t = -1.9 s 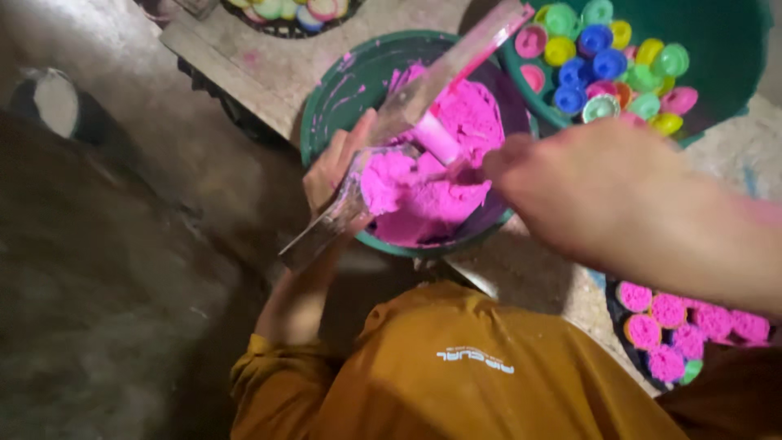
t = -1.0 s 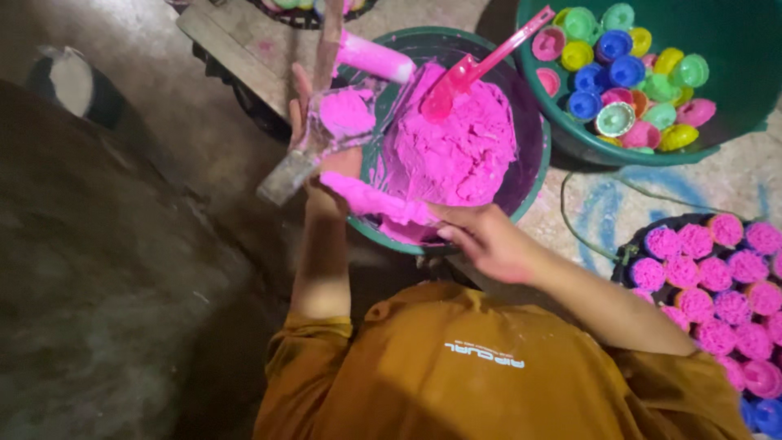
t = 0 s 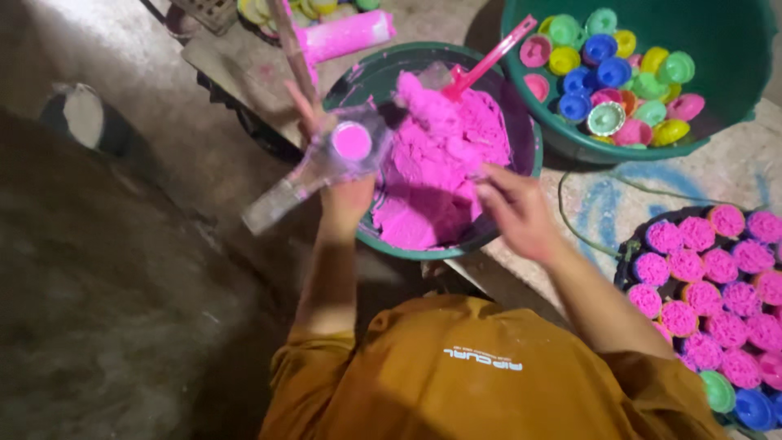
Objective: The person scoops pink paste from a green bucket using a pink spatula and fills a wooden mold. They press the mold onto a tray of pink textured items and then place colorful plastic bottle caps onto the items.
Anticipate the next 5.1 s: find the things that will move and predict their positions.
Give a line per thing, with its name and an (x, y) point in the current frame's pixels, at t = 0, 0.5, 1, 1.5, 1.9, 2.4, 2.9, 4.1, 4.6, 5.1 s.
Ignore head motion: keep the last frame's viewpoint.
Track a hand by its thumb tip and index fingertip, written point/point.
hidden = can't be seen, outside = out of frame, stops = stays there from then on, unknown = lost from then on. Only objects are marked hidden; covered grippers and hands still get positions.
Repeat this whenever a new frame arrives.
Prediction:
wooden press base with brass barrel: (349, 143) (284, 132) (548, 244) (764, 405) (777, 428) outside outside outside outside outside
wooden press plunger: (308, 44) (245, 45) (730, 230) outside outside outside outside outside outside outside
wooden-handled spatula: (455, 141) (464, 173) (423, 233) stops
left hand: (363, 142)/(328, 102) (315, 134)/(314, 125) (570, 296)/(585, 273) (768, 438)/outside outside outside (757, 317)/(770, 325) outside (763, 305)/outside (739, 439)/(753, 403)
right hand: (481, 188)/(473, 175) (509, 201)/(501, 195) outside/(770, 117) outside outside outside outside outside outside outside

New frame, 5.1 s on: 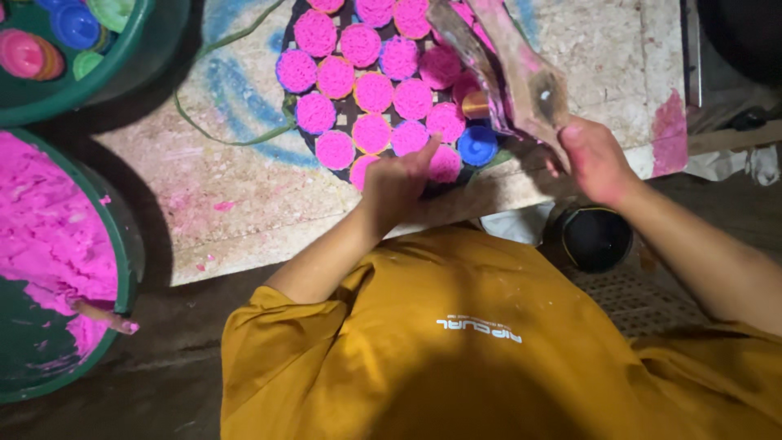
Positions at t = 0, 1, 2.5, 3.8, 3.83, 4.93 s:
wooden press base with brass barrel: (491, 95) (462, 104) (499, 85) (513, 66) (515, 64) (594, 116)
wooden press plunger: (535, 88) (487, 78) (527, 59) (540, 41) (542, 39) (633, 101)
left hand: (439, 174)/(429, 134) outside/(395, 27) outside/(446, 6) (454, 17)/(503, 73) (456, 21)/(492, 59) (480, 150)/(503, 90)
right hand: (572, 129)/(539, 146) (522, 96)/(537, 126) (564, 77)/(563, 113) (580, 69)/(582, 97) (580, 67)/(581, 95) (629, 165)/(592, 157)

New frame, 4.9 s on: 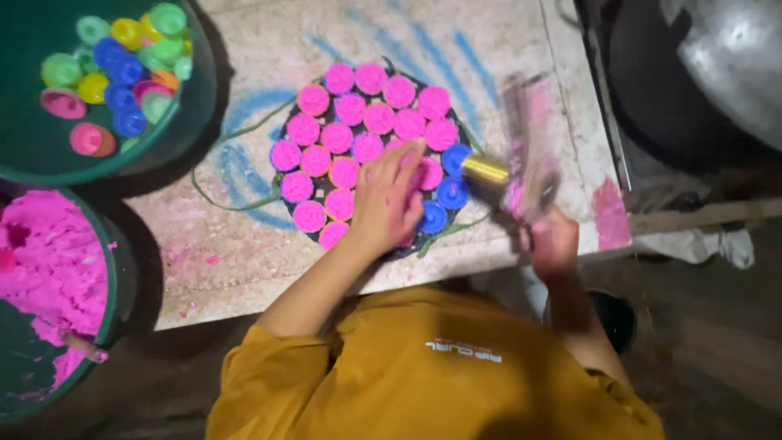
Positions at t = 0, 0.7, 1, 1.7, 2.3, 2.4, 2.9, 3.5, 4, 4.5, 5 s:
wooden press base with brass barrel: (511, 177) outside outside outside outside outside outside outside outside outside outside
wooden press plunger: (538, 165) outside outside outside outside outside outside outside outside outside outside
wooden-handled spatula: (76, 342) (76, 342) (76, 342) (65, 354) (79, 317) (88, 331) outside outside outside outside outside
left hand: (416, 202)/(425, 157) outside/(202, 414) outside outside outside outside outside outside outside outside outside
right hand: (540, 214)/(519, 210) outside/(219, 425) outside outside/(10, 365) (41, 332)/(37, 328) (51, 341)/(40, 345) outside outside outside outside outside

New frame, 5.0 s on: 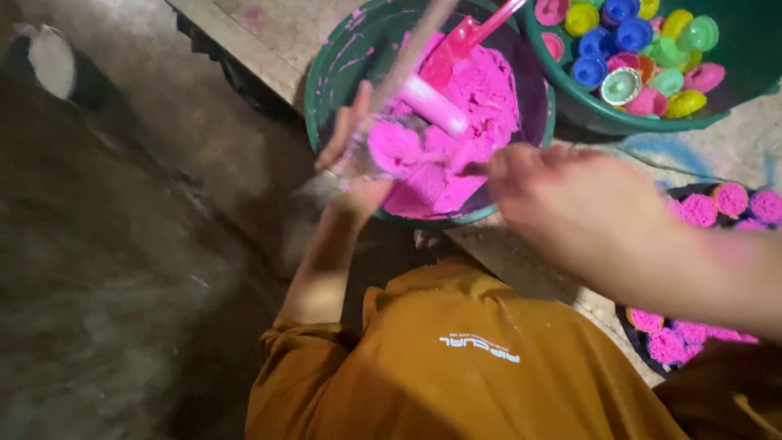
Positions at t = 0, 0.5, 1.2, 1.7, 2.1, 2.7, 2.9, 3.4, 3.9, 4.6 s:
wooden press base with brass barrel: (379, 149) (348, 104) (343, 87) (455, 168) (577, 267) outside outside outside (770, 409) (769, 410)
wooden press plunger: (401, 79) (343, 28) (332, 9) (528, 69) outside outside outside outside outside outside
wooden-handled spatula: (464, 169) (414, 181) (424, 154) (429, 172) (433, 184) (433, 184) (433, 184) hidden hidden hidden
left hand: (377, 130)/(370, 93) (359, 90)/(327, 44) (376, 94)/(312, 54) (466, 199)/(495, 183) (598, 309)/(614, 271) outside outside outside outside outside
right hand: (525, 200)/(514, 172) (466, 209)/(449, 184) (462, 184)/(458, 155) (576, 152)/(566, 83) outside outside outside outside outside outside

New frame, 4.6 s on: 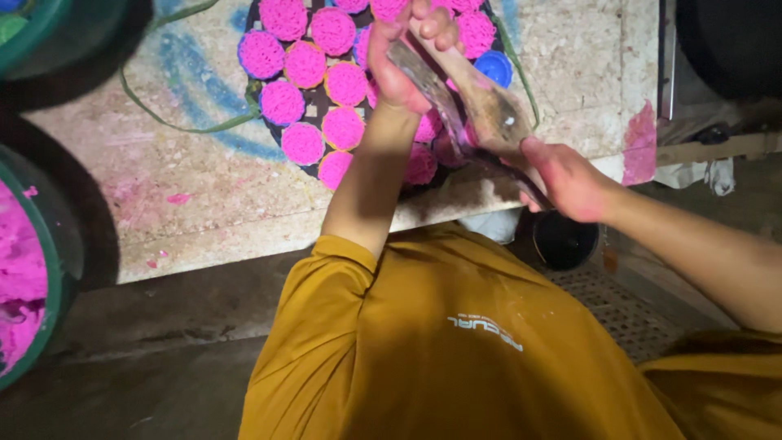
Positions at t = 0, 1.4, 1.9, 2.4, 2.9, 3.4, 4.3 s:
wooden press base with brass barrel: (457, 125) (531, 99) (496, 107) (484, 105) (495, 101) (516, 94) (587, 73)
wooden press plunger: (499, 116) (576, 88) (530, 88) (518, 91) (522, 83) (547, 77) (630, 59)
left hand: (396, 24)/(419, 20) (470, 139)/(465, 77) outside/(440, 9) outside/(428, 5) outside/(436, 1) outside (480, 129)/(508, 63)
right hand: (531, 139)/(508, 173) (610, 127)/(565, 160) (569, 104)/(565, 156) (551, 108)/(547, 135) (560, 100)/(560, 130) (582, 97)/(579, 131) (663, 110)/(614, 121)

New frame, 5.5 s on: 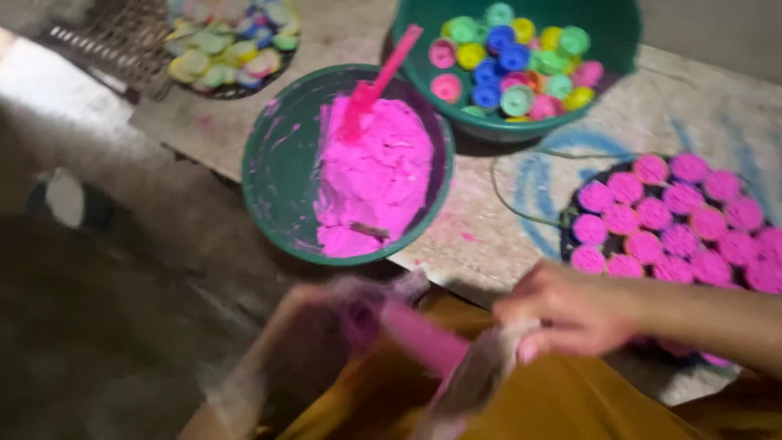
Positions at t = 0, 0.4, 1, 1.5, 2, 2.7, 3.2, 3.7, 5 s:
wooden press base with brass barrel: (360, 312) (315, 239) (230, 211) (241, 210) (238, 207) (223, 175) (290, 199) (286, 191) (261, 186)
wooden press plunger: (464, 367) (331, 159) (204, 150) (218, 151) (211, 148) (207, 120) (320, 154) (307, 131) (274, 124)
wooden-handled spatula: (367, 230) (331, 199) (301, 173) (305, 175) (343, 207) (351, 159) (318, 184) (333, 153) (308, 173)
left hand: (356, 334)/(369, 319) (332, 243)/(344, 243) (256, 195)/(237, 189) (265, 195)/(249, 183) (263, 192)/(245, 182) (228, 167)/(197, 151) (318, 198)/(311, 169) (307, 174)/(287, 142) (274, 160)/(239, 129)
right hand: (525, 360)/(530, 335) (356, 112)/(316, 91) (318, 195)/(311, 164) (319, 176)/(312, 167) (373, 201)/(346, 196) (394, 146)/(379, 148) (338, 184)/(319, 167) (380, 141)/(363, 136) (340, 172)/(326, 157)

